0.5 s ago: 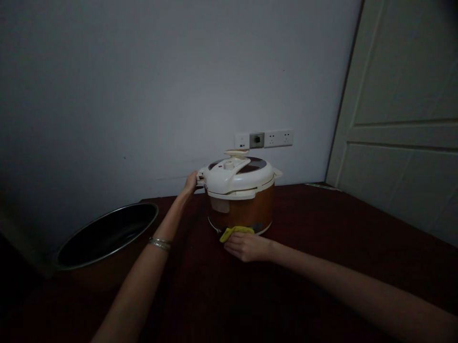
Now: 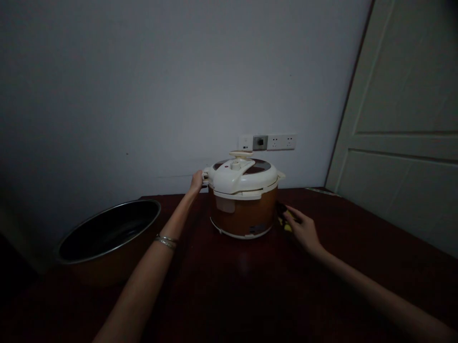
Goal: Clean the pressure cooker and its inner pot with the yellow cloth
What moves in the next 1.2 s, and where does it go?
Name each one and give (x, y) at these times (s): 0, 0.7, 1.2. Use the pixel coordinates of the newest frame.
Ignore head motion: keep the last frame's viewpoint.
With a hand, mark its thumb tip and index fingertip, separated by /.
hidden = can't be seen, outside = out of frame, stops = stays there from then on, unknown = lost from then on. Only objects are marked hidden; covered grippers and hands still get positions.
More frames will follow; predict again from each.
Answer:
yellow cloth with black trim: (285, 220) (212, 234) (214, 225)
right hand: (282, 215)/(281, 209) (211, 248)/(204, 236) (193, 243)/(193, 243)

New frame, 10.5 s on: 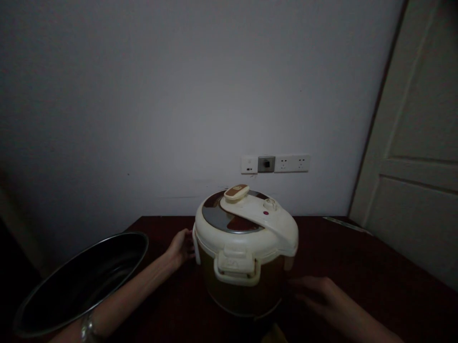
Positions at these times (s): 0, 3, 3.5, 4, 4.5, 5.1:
yellow cloth with black trim: (274, 334) (196, 255) (208, 294) (222, 315) (247, 324) (255, 303)
right hand: (299, 298)/(286, 285) (200, 278)/(194, 259) (214, 311)/(206, 294) (230, 334)/(215, 322) (261, 337)/(239, 332) (269, 315)/(250, 307)

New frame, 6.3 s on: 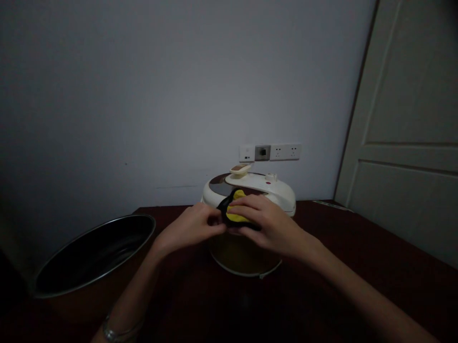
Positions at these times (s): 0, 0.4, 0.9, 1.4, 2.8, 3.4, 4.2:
yellow cloth with black trim: (235, 208) (278, 199) (263, 208) (246, 207) (238, 224) (253, 226) (241, 229)
left hand: (227, 228)/(223, 234) (235, 228)/(228, 225) (239, 226)/(229, 225) (239, 226)/(228, 226) (208, 210)/(216, 207) (220, 214)/(236, 208) (216, 212)/(232, 209)
right hand: (237, 230)/(228, 216) (282, 210)/(263, 196) (256, 213)/(247, 213) (241, 217)/(235, 215) (244, 224)/(227, 222) (246, 232)/(231, 223) (230, 233)/(220, 223)

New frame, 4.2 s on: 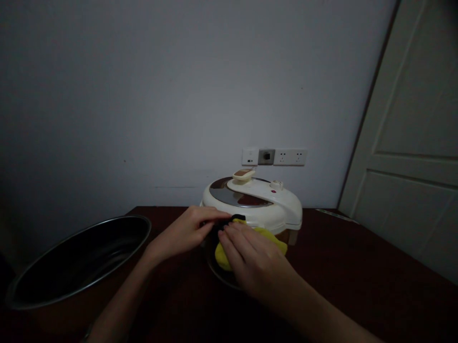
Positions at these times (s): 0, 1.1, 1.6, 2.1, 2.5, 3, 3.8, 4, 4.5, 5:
yellow cloth with black trim: (243, 244) (278, 237) (253, 270) (263, 264) (245, 273) (242, 262) (209, 223) (228, 228) (219, 231) (233, 238)
left hand: (216, 221)/(234, 218) (226, 237)/(237, 233) (231, 321)/(251, 254) (245, 310)/(251, 288) (247, 304)/(243, 295) (222, 280)/(223, 260) (208, 237)/(217, 213) (218, 238)/(236, 214) (210, 240)/(232, 222) (224, 247)/(250, 228)
right hand: (231, 248)/(221, 235) (289, 244)/(265, 230) (257, 292)/(241, 277) (276, 292)/(252, 292) (264, 312)/(250, 289) (263, 261)/(254, 236) (302, 214)/(299, 211) (304, 205)/(299, 199) (301, 207)/(295, 205) (301, 208)/(294, 205)

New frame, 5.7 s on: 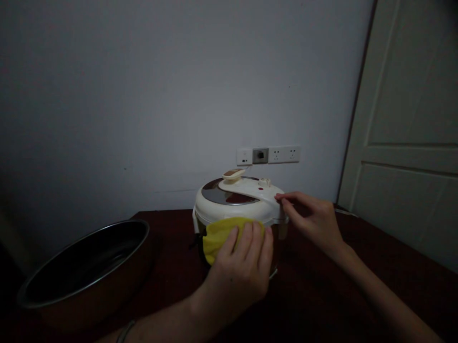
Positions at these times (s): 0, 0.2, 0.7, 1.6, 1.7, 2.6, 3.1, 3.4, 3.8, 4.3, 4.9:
yellow cloth with black trim: (225, 239) (232, 239) (231, 237) (197, 234) (199, 236) (237, 249) (258, 256) (286, 272) (351, 284) (284, 224) (285, 241)
left hand: (264, 254)/(270, 230) (274, 254)/(274, 230) (257, 265)/(265, 252) (207, 241)/(200, 218) (209, 246)/(203, 223) unknown
right hand: (285, 202)/(277, 201) (286, 202)/(278, 201) (286, 203)/(278, 201) (284, 203)/(278, 201) (283, 203)/(278, 201) (286, 203)/(279, 202) (299, 241)/(288, 235) (318, 283)/(295, 262) (343, 254)/(340, 254) (281, 247)/(269, 225) (274, 259)/(265, 240)

